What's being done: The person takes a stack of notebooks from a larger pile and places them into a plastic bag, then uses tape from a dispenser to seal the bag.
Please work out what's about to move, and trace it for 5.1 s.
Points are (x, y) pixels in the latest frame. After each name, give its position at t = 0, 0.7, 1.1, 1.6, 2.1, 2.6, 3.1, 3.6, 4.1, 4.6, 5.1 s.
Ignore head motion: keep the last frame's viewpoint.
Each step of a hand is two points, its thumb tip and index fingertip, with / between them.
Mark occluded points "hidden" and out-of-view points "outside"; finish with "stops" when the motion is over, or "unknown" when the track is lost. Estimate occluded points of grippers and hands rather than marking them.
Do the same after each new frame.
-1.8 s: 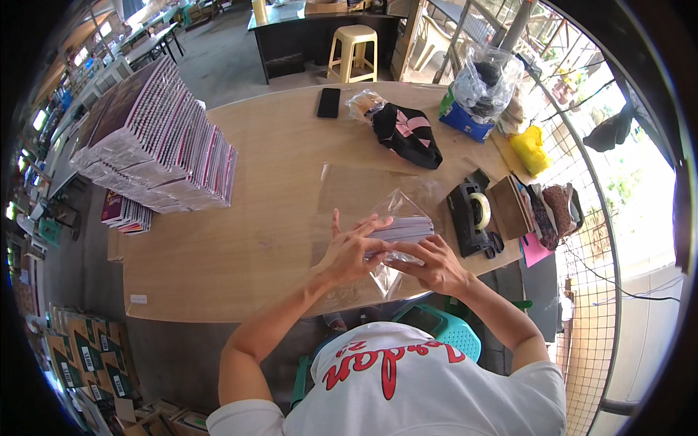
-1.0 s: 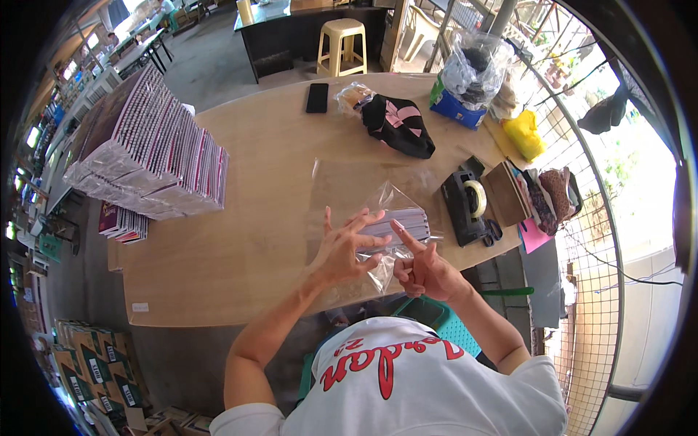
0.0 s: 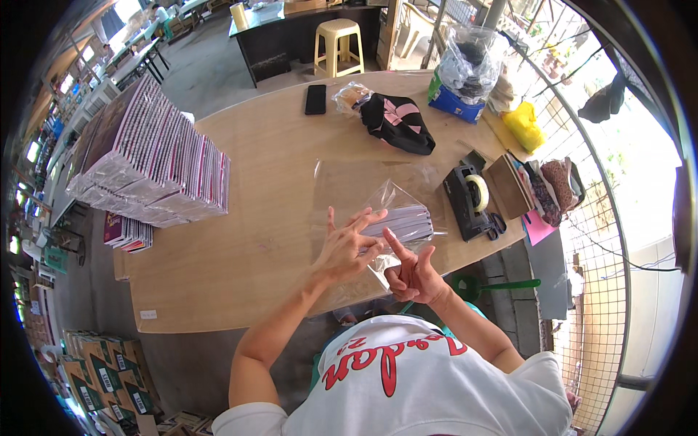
plastic-wrapped bundle of purple notebooks: (398, 227) (387, 227) (395, 228) (387, 232) (389, 231) (385, 235) (388, 234) (391, 230) (393, 236) (387, 230) (389, 230)
left hand: (382, 247)/(386, 245) (377, 248)/(388, 243) (379, 261)/(386, 244) (371, 265)/(378, 245) (371, 266)/(372, 246) (361, 266)/(365, 249) (364, 266)/(370, 248) (370, 270)/(381, 247) (369, 289)/(390, 254) (389, 270)/(404, 255) (399, 271)/(409, 263)
right hand: (431, 246)/(383, 232) (402, 235)/(397, 226) (489, 205)/(489, 197) (442, 228)/(441, 222) (524, 232)/(523, 240) (519, 237)/(520, 246) (489, 277)/(492, 273) (480, 217)/(481, 222) (477, 237)/(473, 208) (417, 232)/(426, 170) (437, 251)/(435, 218)

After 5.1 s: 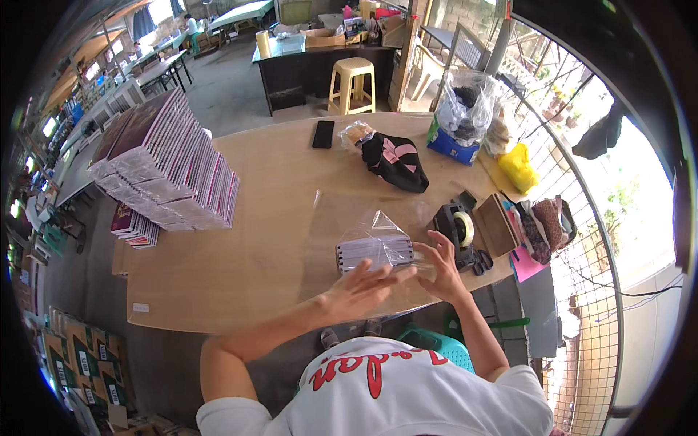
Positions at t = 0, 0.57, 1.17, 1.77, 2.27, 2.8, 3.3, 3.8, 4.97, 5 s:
plastic-wrapped bundle of purple notebooks: (374, 254) (371, 257) (367, 251) (376, 249) (378, 249) (382, 245) (386, 247) (382, 242) (388, 239) (387, 240)
left hand: (379, 291)/(389, 285) (374, 224)/(362, 202) (394, 280)/(408, 263) (367, 259)/(355, 251) (364, 247)/(357, 243) (367, 241)/(365, 236) (361, 248)/(363, 241) (367, 257)/(375, 219) (380, 255)/(377, 223) (383, 254)/(376, 224)
right hand: (418, 278)/(417, 246) (400, 258)/(403, 248) (429, 256)/(434, 241) (387, 261)/(394, 249) (389, 251)/(392, 243) (391, 238)/(384, 222) (381, 265)/(379, 259) (404, 281)/(400, 263) (380, 258)/(381, 270) (379, 259)/(382, 272)

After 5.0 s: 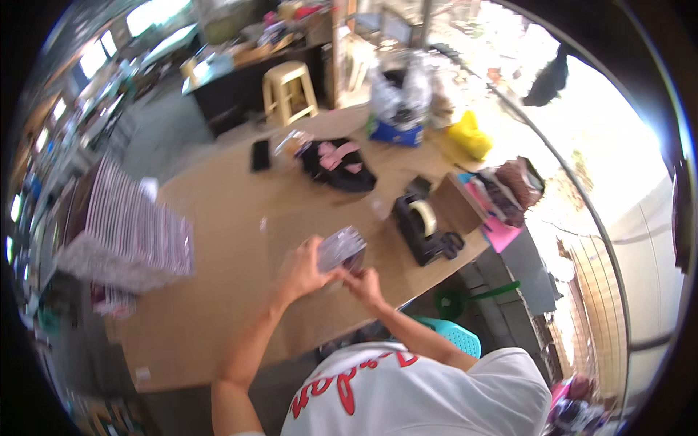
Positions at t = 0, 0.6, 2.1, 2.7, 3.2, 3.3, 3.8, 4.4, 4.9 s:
plastic-wrapped bundle of purple notebooks: (341, 251) (306, 272) (60, 218) stops
stack of spiral notebooks with dark blue and purple covers: hidden hidden (90, 296) (84, 308) (81, 353) (93, 364) (226, 266) (268, 218) (262, 232)
left hand: (337, 271)/(322, 242) (295, 304)/(271, 234) (95, 286)/(109, 290) (97, 292)/(103, 296) (127, 360)/(138, 362) (138, 374)/(155, 377) (289, 295)/(268, 258) (296, 287)/(284, 254) (313, 294)/(292, 264)
right hand: (339, 272)/(346, 284) (305, 290)/(274, 246) (65, 257)/(43, 233) (97, 291)/(117, 294) (136, 347)/(107, 334) (160, 368)/(130, 355) (324, 289)/(329, 246) (334, 283)/(343, 243) (335, 284)/(344, 237)

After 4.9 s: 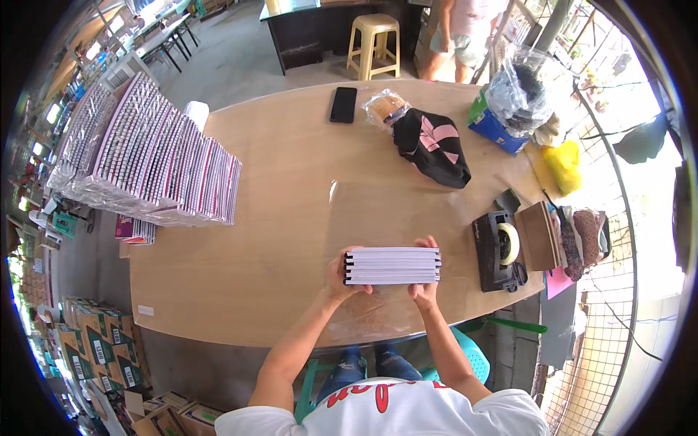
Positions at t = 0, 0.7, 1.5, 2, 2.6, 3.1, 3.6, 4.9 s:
stack of spiral notebooks with dark blue and purple covers: (393, 266) (382, 268) (366, 283) (371, 269) (371, 269) (388, 258) (397, 258) (397, 258)
clear plastic wrapping sheet: (395, 229) (395, 229) (395, 229) (377, 253) (383, 246) (387, 250) (390, 263) (389, 283)
left hand: (375, 294)/(360, 250) (378, 289)/(359, 251) (382, 302)/(388, 302) (365, 342)/(361, 321) (363, 307)/(342, 274) (354, 279)/(340, 252) (360, 308)/(362, 299) (376, 307)/(378, 299)
right hand: (410, 298)/(429, 239) (424, 270)/(427, 252) (384, 254)/(405, 246) (384, 218)/(382, 202) (438, 223)/(450, 220) (425, 241)/(431, 245) (447, 256)/(447, 258) (407, 310)/(409, 288)

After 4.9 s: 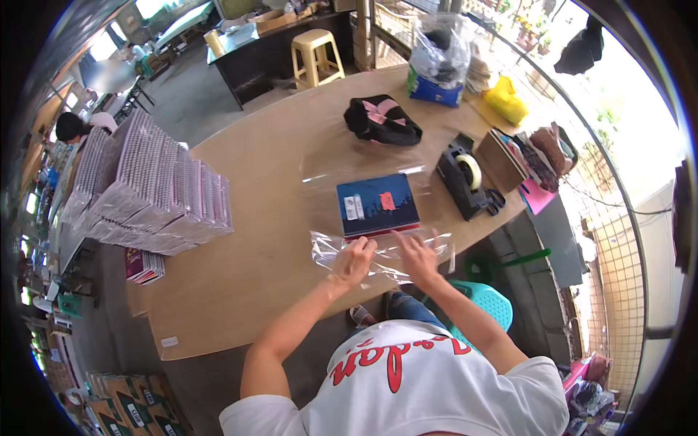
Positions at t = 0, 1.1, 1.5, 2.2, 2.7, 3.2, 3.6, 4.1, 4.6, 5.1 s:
clear plastic wrapping sheet: (378, 234) (374, 210) (370, 216) (371, 217) (371, 215) (367, 208) (373, 210) (370, 209) (363, 217) (371, 211)
left hand: (374, 257)/(373, 249) (399, 248)/(397, 219) (401, 253)/(397, 223) (402, 255)/(399, 225) (405, 258)/(400, 229) (394, 232)/(379, 217) (366, 195)/(371, 211) (369, 200)/(367, 218) (351, 207)/(365, 221) (350, 204)/(369, 210)
right hand: (403, 255)/(397, 233) (411, 182)/(413, 179) (355, 178)/(372, 185) (352, 173)/(368, 186) (366, 161)/(365, 160) (366, 154)/(360, 146) (389, 203)/(375, 196) (373, 125)/(376, 117) (345, 158)/(346, 153) (444, 168)/(437, 166)

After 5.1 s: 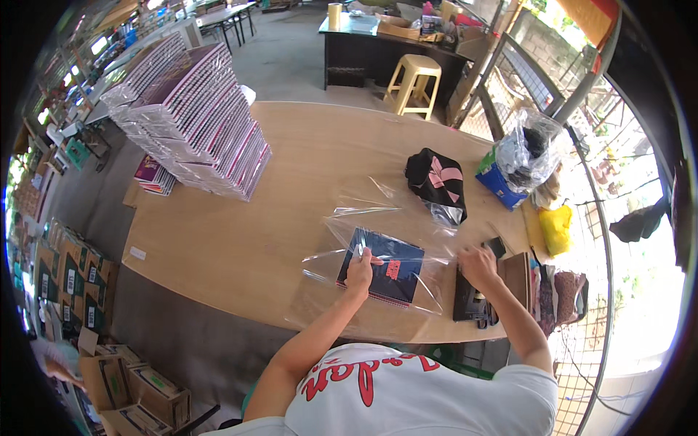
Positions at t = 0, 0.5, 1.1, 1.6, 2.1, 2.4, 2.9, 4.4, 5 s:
left hand: (364, 245)/(377, 260) (369, 244)/(377, 260) (380, 308)/(381, 283) (377, 303)/(373, 273) (373, 303)/(378, 277) (352, 286)/(367, 277) (354, 291)/(362, 278) (337, 270)/(341, 248) (387, 308)/(356, 276)
right hand: (466, 264)/(461, 258) (396, 262)/(390, 249) (386, 269)/(382, 258) (378, 281)/(377, 279) (376, 286)/(376, 279) (372, 296)/(373, 275) (483, 310)/(483, 317) (379, 315)/(401, 270) (400, 282)/(419, 241)

